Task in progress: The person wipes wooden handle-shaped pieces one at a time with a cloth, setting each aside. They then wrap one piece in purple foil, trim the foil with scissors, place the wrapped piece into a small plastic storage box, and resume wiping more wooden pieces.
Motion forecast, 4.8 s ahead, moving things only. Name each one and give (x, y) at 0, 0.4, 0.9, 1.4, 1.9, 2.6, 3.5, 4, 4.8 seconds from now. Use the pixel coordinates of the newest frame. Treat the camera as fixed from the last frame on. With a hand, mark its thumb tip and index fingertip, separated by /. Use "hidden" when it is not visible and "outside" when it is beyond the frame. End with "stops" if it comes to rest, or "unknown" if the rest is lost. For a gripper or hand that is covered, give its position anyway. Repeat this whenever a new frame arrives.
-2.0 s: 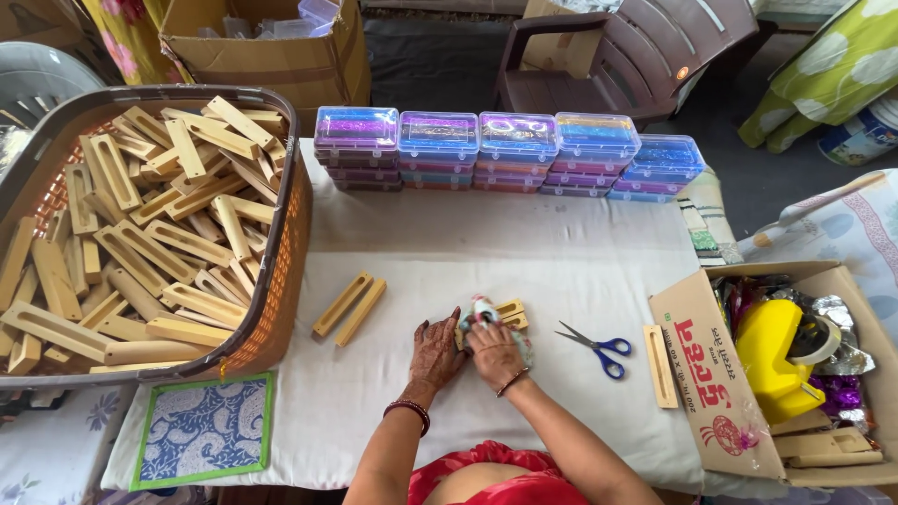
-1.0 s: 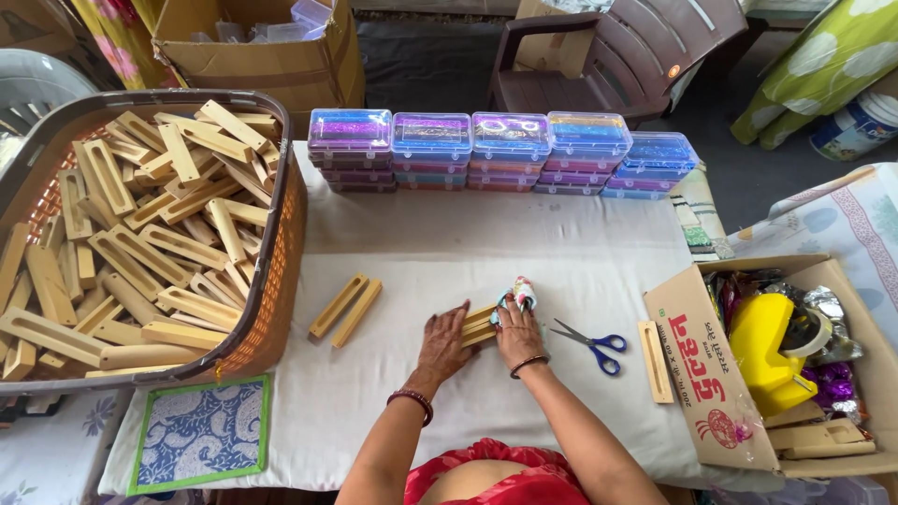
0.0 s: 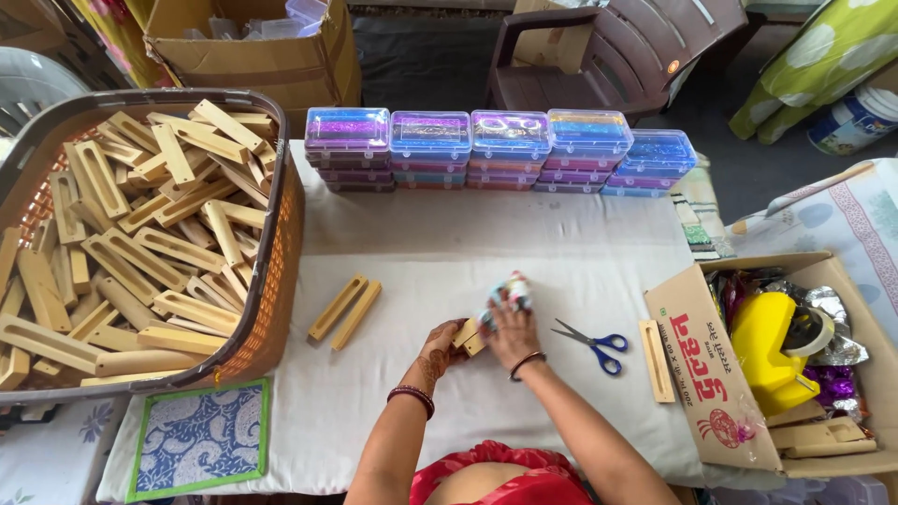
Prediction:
floral cloth: (508, 296) (496, 302) (468, 333) (507, 298) (506, 295) (509, 301) (470, 318) (472, 316) (489, 311)
slotted wooden piece: (474, 325) (459, 331) (487, 311) (473, 323) (472, 323) (472, 324) (493, 311) (497, 311) (464, 338)
slotted wooden piece: (480, 339) (463, 345) (502, 318) (480, 337) (482, 337) (481, 340) (506, 325) (507, 331) (515, 326)
left hand: (456, 322)/(469, 321) (455, 321)/(465, 321) (448, 318)/(460, 321) (457, 319)/(463, 323) (441, 306)/(464, 326) (442, 306)/(462, 327) stops
right hand: (488, 323)/(496, 293) (472, 343)/(473, 305) (478, 339)/(468, 331) (499, 317)/(498, 301) (494, 316)/(491, 302) (497, 316)/(494, 307) (470, 349)/(461, 335) (471, 339)/(464, 329) (481, 337)/(475, 324)

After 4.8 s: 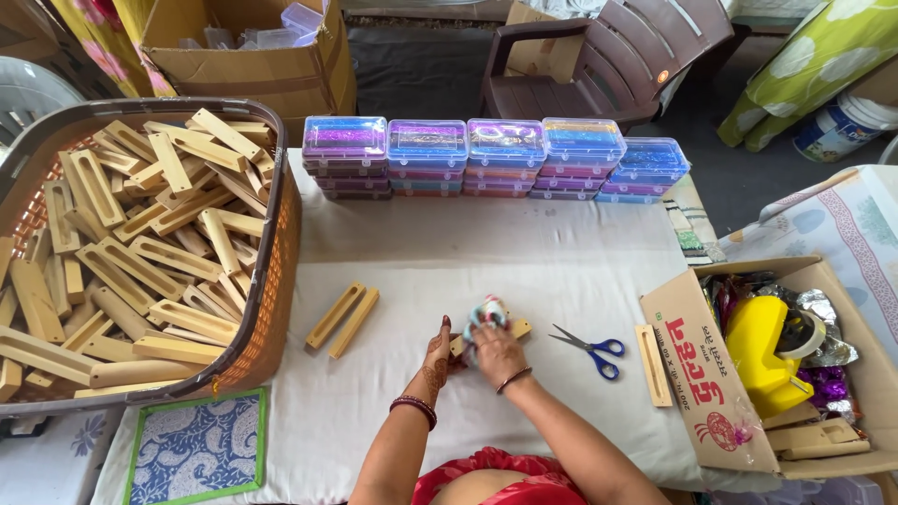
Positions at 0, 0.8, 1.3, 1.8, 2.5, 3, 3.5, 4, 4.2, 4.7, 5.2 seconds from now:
floral cloth: (487, 317) (507, 310) (486, 320) (479, 323) (476, 328) (471, 325) (528, 303) (510, 309) (521, 309) (524, 313) (509, 333)
slotted wooden piece: (462, 344) (478, 340) (465, 348) (506, 319) (501, 319) (496, 322) (479, 316) (472, 311) (470, 314) (498, 306) (498, 335)
slotted wooden piece: (512, 331) (480, 353) (514, 332) (511, 333) (510, 335) (507, 336) (487, 324) (477, 337) (483, 337) (490, 322) (490, 336)
left hand: (446, 315)/(461, 335) (447, 318)/(466, 337) (448, 317)/(462, 337) (448, 316)/(464, 335) (448, 316)/(464, 338) (448, 314)/(463, 337) (468, 330)/(460, 318) (474, 347)/(462, 323) (471, 353)/(464, 325) (486, 345)/(483, 328) (491, 336)/(475, 318)
right hand: (479, 342)/(473, 330) (494, 328)/(491, 315) (482, 344)/(472, 333) (475, 351)/(468, 337) (484, 350)/(472, 342) (470, 356)/(463, 344) (526, 313)/(523, 296) (510, 336)/(496, 319) (523, 328)/(511, 311) (513, 330)/(517, 312) (501, 346)/(509, 322)

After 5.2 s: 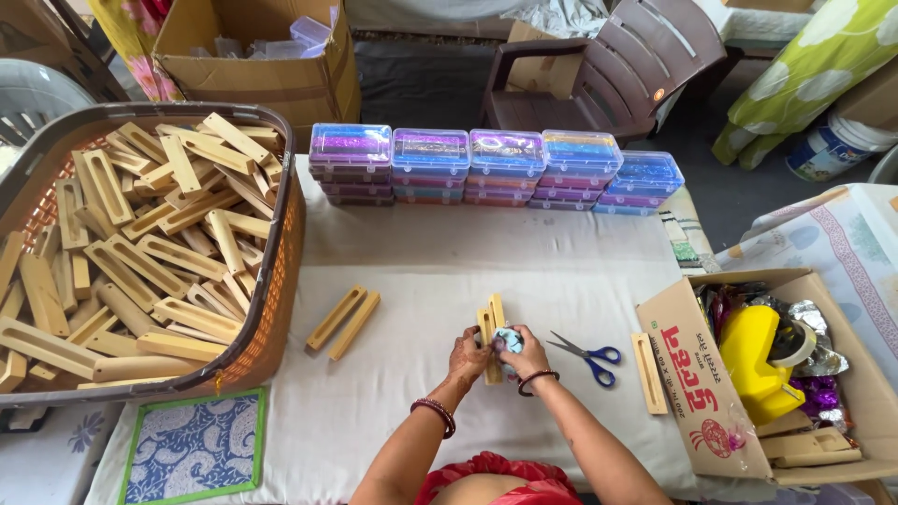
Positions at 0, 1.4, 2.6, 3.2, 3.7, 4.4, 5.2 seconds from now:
floral cloth: (508, 341) (521, 316) (509, 302) (464, 324) (590, 291) (612, 291) (612, 291)
slotted wooden piece: (498, 316) (498, 316) hidden (501, 328) (494, 332) (505, 337) (503, 337)
left hand: (489, 344)/(474, 326) (491, 345)/(487, 330) (490, 354)/(488, 326) (452, 361)/(446, 339) (465, 360)/(453, 337) (465, 338)/(451, 331) (466, 335)/(452, 332)
right hand: (499, 354)/(508, 330) (523, 312)/(525, 298) (514, 327)/(500, 306) (463, 354)/(453, 336) (583, 305)/(585, 279) (717, 300)/(723, 294) (727, 296)/(728, 287)

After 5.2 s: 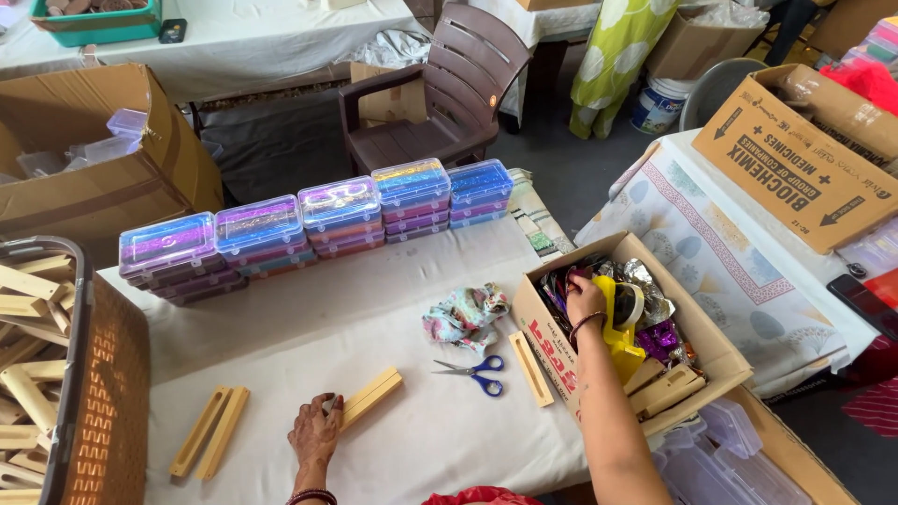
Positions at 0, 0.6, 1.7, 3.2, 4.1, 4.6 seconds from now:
slotted wooden piece: (366, 394) (360, 396) (360, 396) (360, 396) (341, 409) (366, 383)
slotted wooden piece: (372, 401) (364, 404) (364, 404) (364, 404) (347, 417) (364, 392)
purple and silver foil sheet: (572, 283) (571, 284) (563, 276) (519, 246) (310, 355) (275, 373)
left hand: (340, 398)/(330, 398) (513, 322)/(509, 309) (558, 277)/(546, 264) (469, 217)/(471, 213) (274, 382)/(275, 367) (276, 402)/(267, 386)
right hand: (571, 282)/(571, 273) (574, 287)/(579, 271) (550, 286)/(579, 262) (546, 301)/(563, 276) (389, 403)/(379, 366) (385, 403)/(395, 382)

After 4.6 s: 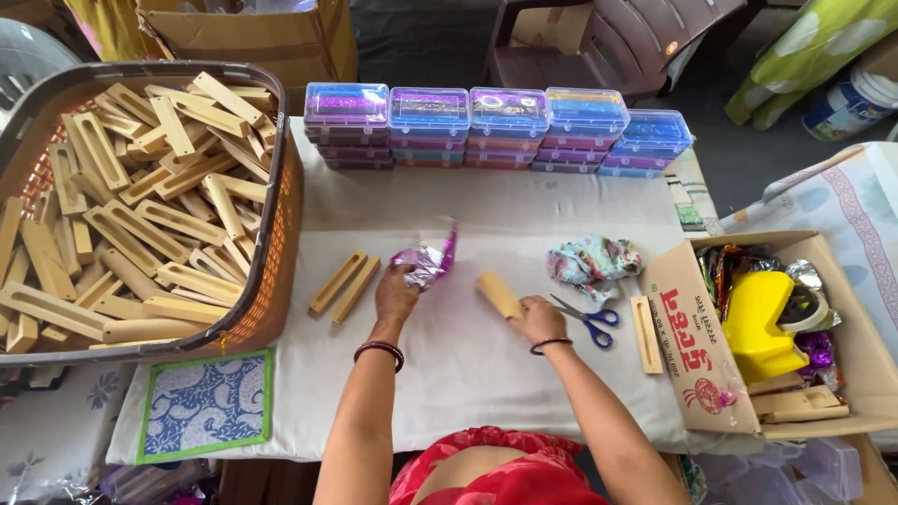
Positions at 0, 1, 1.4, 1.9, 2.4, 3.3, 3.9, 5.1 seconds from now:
slotted wooden piece: (502, 295) (488, 315) (480, 316) (481, 309) (486, 312) hidden hidden hidden
slotted wooden piece: (497, 302) (489, 326) (482, 323) (482, 314) (487, 317) hidden hidden hidden
purple and silver foil sheet: (427, 260) (479, 290) (472, 279) (471, 277) (471, 278) (478, 287) stops
left hand: (419, 285)/(413, 269) (455, 278)/(464, 269) (456, 278)/(449, 261) (458, 319)/(451, 293) (485, 335)/(470, 302) (454, 317)/(450, 313) (454, 309)/(445, 301) (482, 328)/(479, 314)
right hand: (509, 319)/(520, 303) (509, 334)/(503, 310) (502, 330)/(491, 306) (494, 345)/(499, 298) (508, 329)/(505, 311) (508, 313)/(512, 310) (490, 327)/(485, 323) (498, 325)/(486, 297)

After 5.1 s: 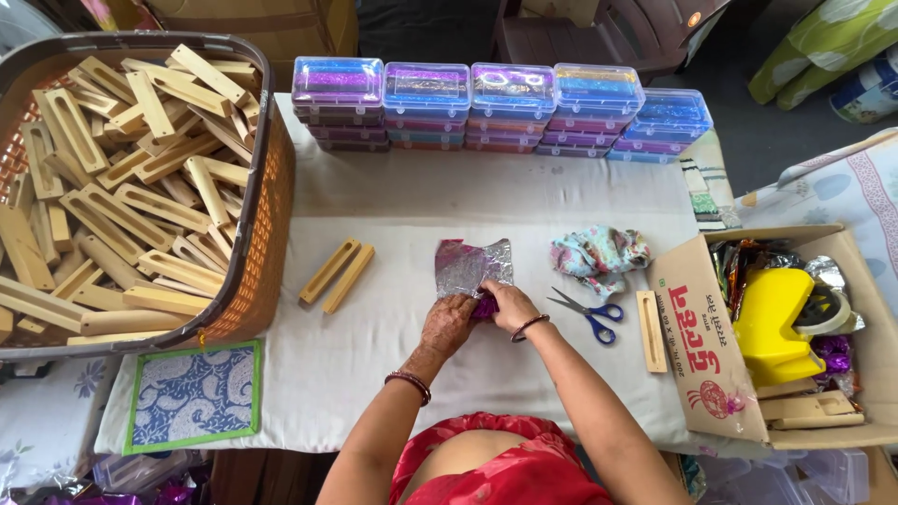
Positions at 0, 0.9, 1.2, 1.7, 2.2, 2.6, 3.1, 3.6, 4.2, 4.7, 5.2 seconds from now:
left hand: (478, 317)/(476, 302) (478, 318)/(471, 297) (478, 317)/(471, 297) (483, 302)/(470, 296) (479, 298)/(479, 292) (484, 293)/(481, 293) (485, 294)/(482, 292) (483, 282)/(480, 281) (475, 297)/(474, 278) (474, 292)/(474, 278) (475, 324)/(478, 303)
right hand: (495, 314)/(484, 285) (501, 290)/(507, 292) (496, 297)/(495, 291) (495, 293)/(492, 286) (495, 296)/(496, 288) (498, 300)/(498, 289) (494, 300)/(502, 289) (492, 282)/(504, 284) (521, 271)/(522, 273) (497, 320)/(497, 297) (507, 319)/(496, 292)

